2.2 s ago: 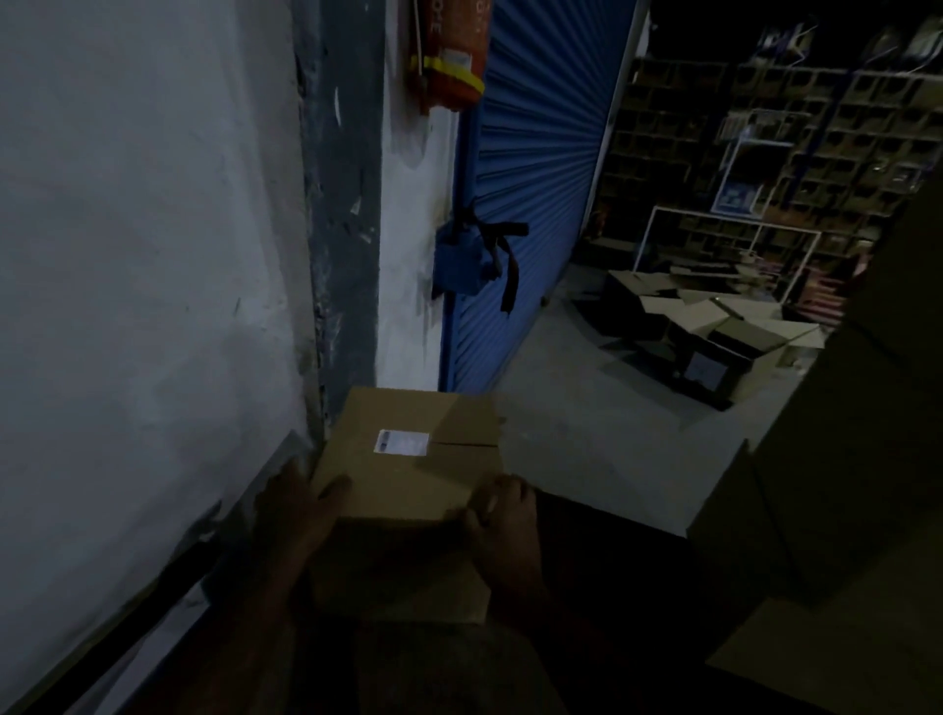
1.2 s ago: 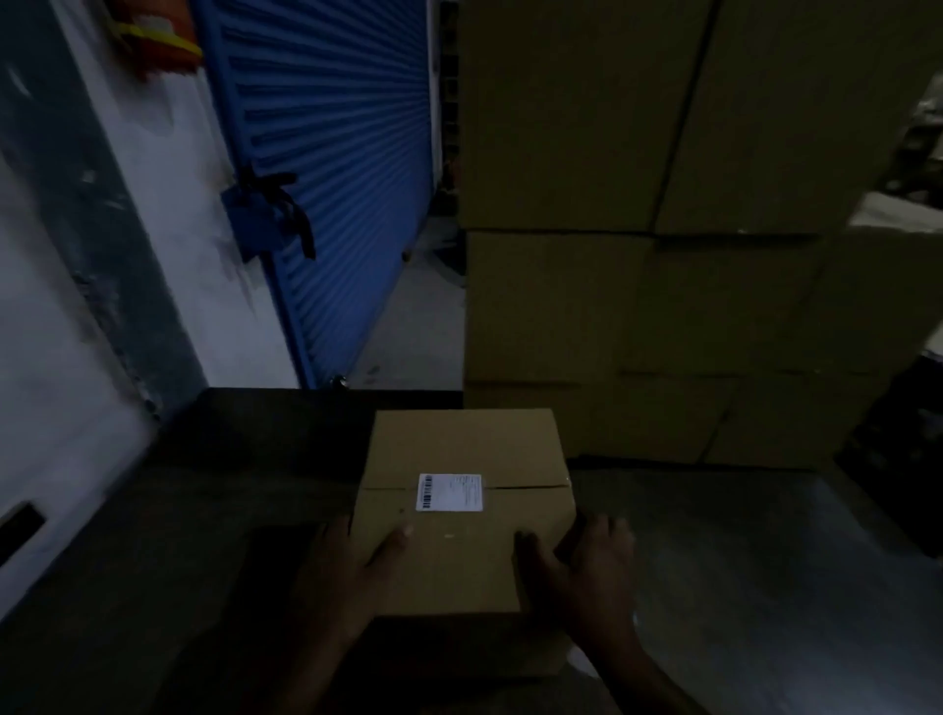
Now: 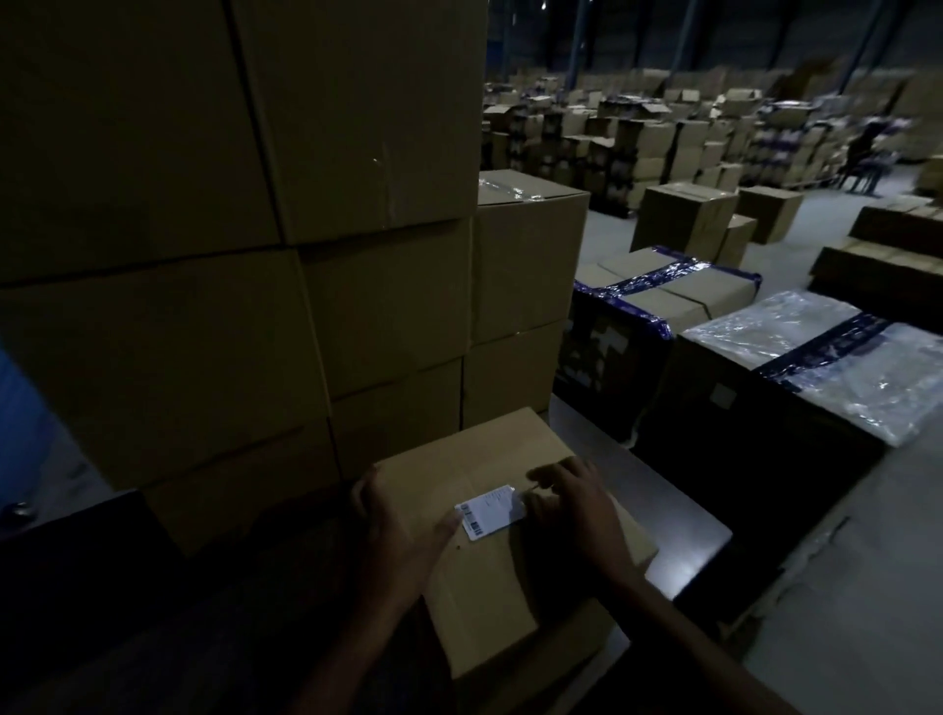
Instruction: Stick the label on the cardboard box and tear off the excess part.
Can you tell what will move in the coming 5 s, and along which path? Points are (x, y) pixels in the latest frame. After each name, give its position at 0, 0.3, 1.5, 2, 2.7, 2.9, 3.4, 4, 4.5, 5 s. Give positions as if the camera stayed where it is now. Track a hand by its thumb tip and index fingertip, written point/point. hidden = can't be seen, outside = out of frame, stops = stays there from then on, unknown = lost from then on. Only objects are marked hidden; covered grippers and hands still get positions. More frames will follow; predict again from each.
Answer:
small brown cardboard box: (508, 553) (504, 542) (500, 532) (499, 535) (500, 537) (499, 536) (499, 538) (499, 537) (507, 541) (508, 542)
left hand: (460, 516)/(383, 467) (492, 516)/(422, 453) (488, 518)/(434, 469) (491, 521)/(432, 466) (488, 516)/(432, 468) (488, 518)/(433, 469) (491, 523)/(431, 467) (489, 517)/(434, 470) (472, 493)/(431, 450) (499, 509)/(429, 438)
right hand: (528, 497)/(530, 476) (508, 499)/(514, 485) (507, 507)/(506, 494) (514, 512)/(514, 500) (520, 518)/(520, 512) (519, 519)/(520, 517) (508, 514)/(509, 500) (506, 514)/(506, 513) (535, 549)/(542, 527) (523, 507)/(528, 497)

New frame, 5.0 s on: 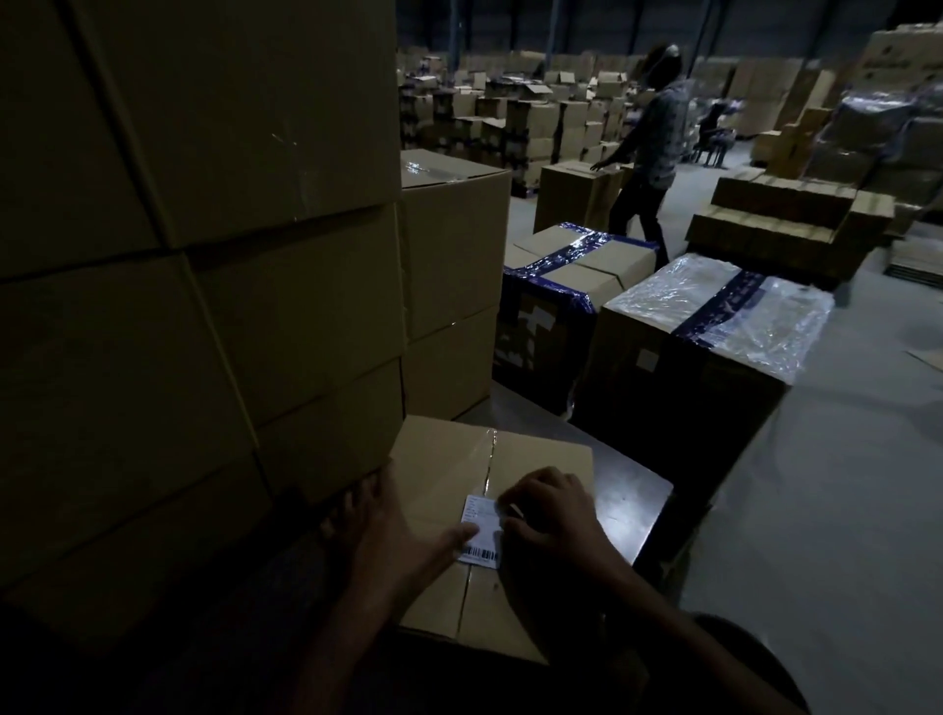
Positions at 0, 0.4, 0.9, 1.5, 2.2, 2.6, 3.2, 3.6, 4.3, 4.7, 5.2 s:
small brown cardboard box: (491, 553) (491, 553) (492, 553) (479, 560) (481, 559) (480, 558) (483, 561) (480, 560) stops
left hand: (477, 520)/(384, 455) (480, 531)/(391, 460) (480, 533)/(394, 461) (427, 547)/(344, 479) (481, 508)/(394, 441) (481, 511)/(395, 445) (483, 514)/(396, 445) (484, 511)/(392, 443) (476, 514)/(380, 452) (482, 520)/(383, 454) (483, 520)/(386, 456)
right hand: (501, 512)/(501, 499) (497, 516)/(500, 503) (508, 513)/(512, 495) (504, 489)/(500, 482) (494, 510)/(495, 498) (499, 508)/(499, 496) (507, 522)/(507, 513) (522, 539)/(529, 523) (518, 511)/(521, 504) (520, 529)/(530, 522) (520, 530)/(529, 525)

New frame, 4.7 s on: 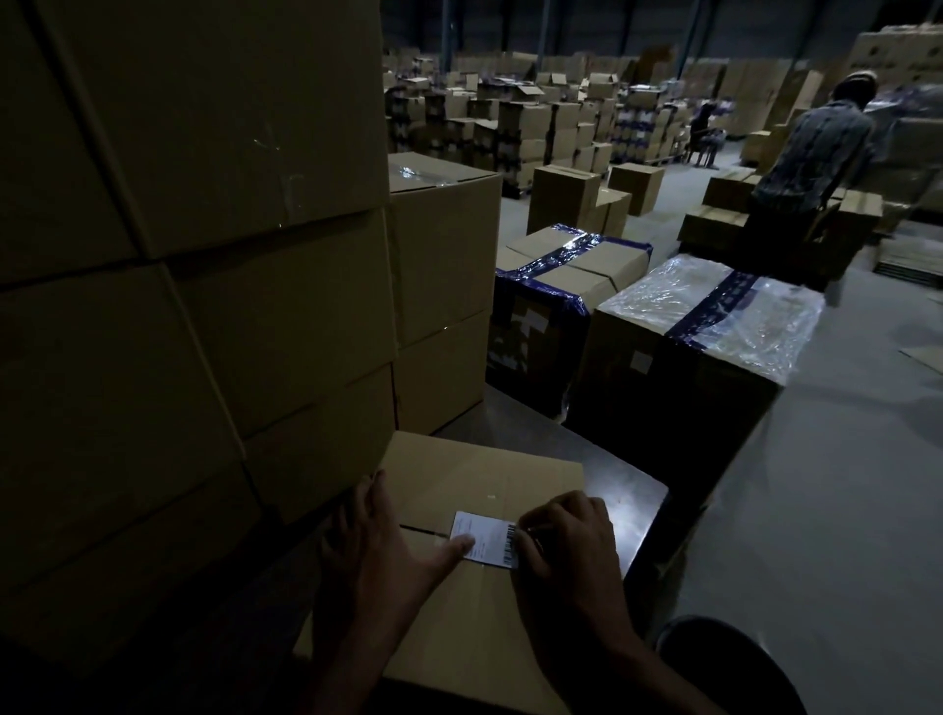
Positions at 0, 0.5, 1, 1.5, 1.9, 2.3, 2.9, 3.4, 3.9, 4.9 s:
white barcode label: (485, 540) (485, 539) (485, 539) (486, 539) (468, 529) stops
left hand: (473, 532)/(373, 465) (474, 531)/(375, 467) (472, 530)/(378, 467) (471, 529)/(374, 468) (420, 527)/(330, 483) (461, 537)/(370, 464) (457, 538)/(372, 472) stops
right hand: (513, 539)/(523, 532) (512, 540)/(522, 534) (513, 547)/(521, 540) (517, 560)/(522, 528) (493, 522)/(496, 499) (494, 531)/(499, 505) (504, 540)/(503, 515) (509, 543)/(503, 525) (504, 537)/(502, 514) (493, 517)/(492, 496)

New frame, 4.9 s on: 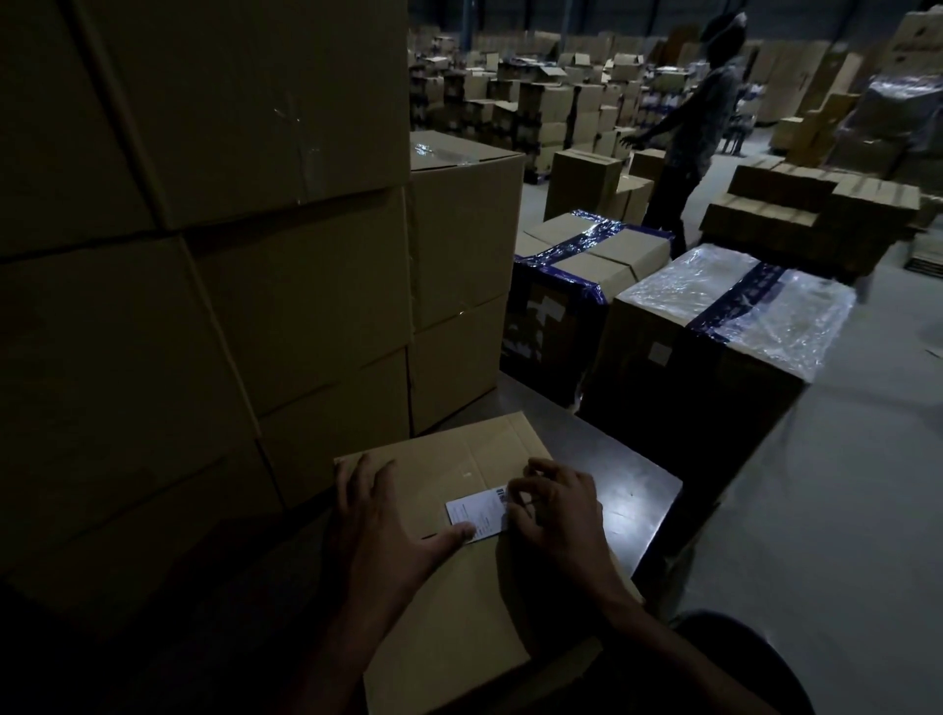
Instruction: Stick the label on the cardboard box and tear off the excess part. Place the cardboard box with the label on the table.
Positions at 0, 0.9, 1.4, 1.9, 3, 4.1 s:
small brown cardboard box: (476, 557) (476, 558) (476, 558) (477, 557) (472, 547) (524, 543)
white barcode label: (480, 513) (480, 513) (480, 515) (480, 513) (561, 501) (841, 683)
left hand: (468, 524)/(389, 459) (474, 531)/(388, 455) (478, 536)/(388, 454) (475, 531)/(384, 453) (439, 486)/(424, 466) (844, 671)/(804, 622)
right hand: (507, 504)/(507, 484) (504, 482)/(503, 480) (504, 468)/(506, 474) (508, 472)/(506, 480) (591, 500)/(591, 492) (842, 698)/outside

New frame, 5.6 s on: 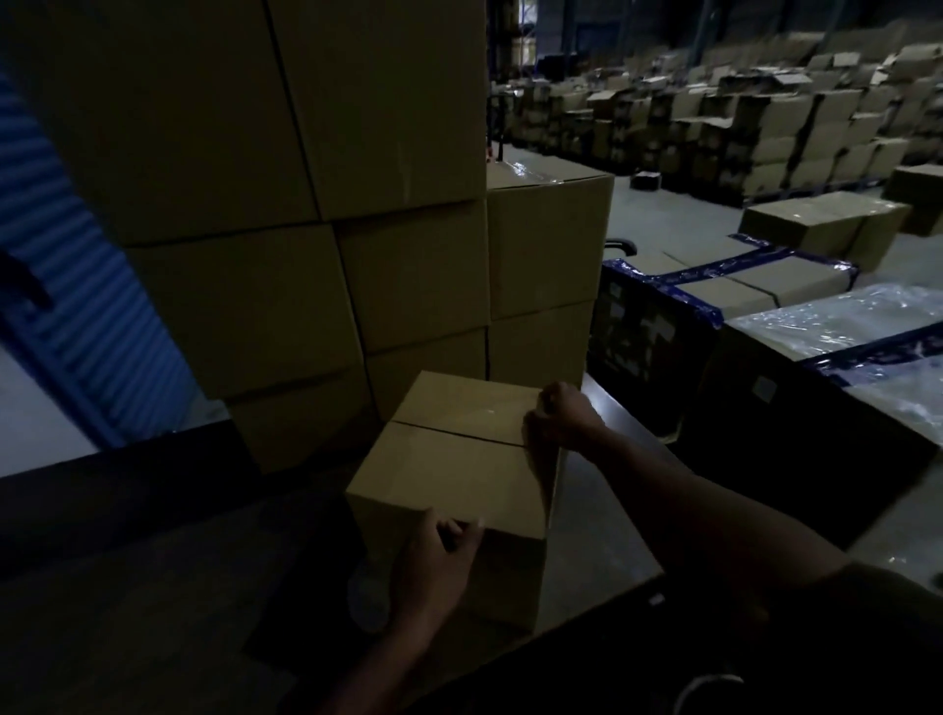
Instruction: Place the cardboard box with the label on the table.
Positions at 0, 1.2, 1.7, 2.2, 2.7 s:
small brown cardboard box: (464, 486) (635, 299) (693, 91) (620, 39) (571, 61)
left hand: (478, 517)/(460, 532) (562, 287)/(514, 266) (636, 87)/(589, 18) (581, 1)/outside outside
right hand: (527, 414)/(543, 408) (749, 308)/(798, 271) (814, 51)/(857, 22) outside outside

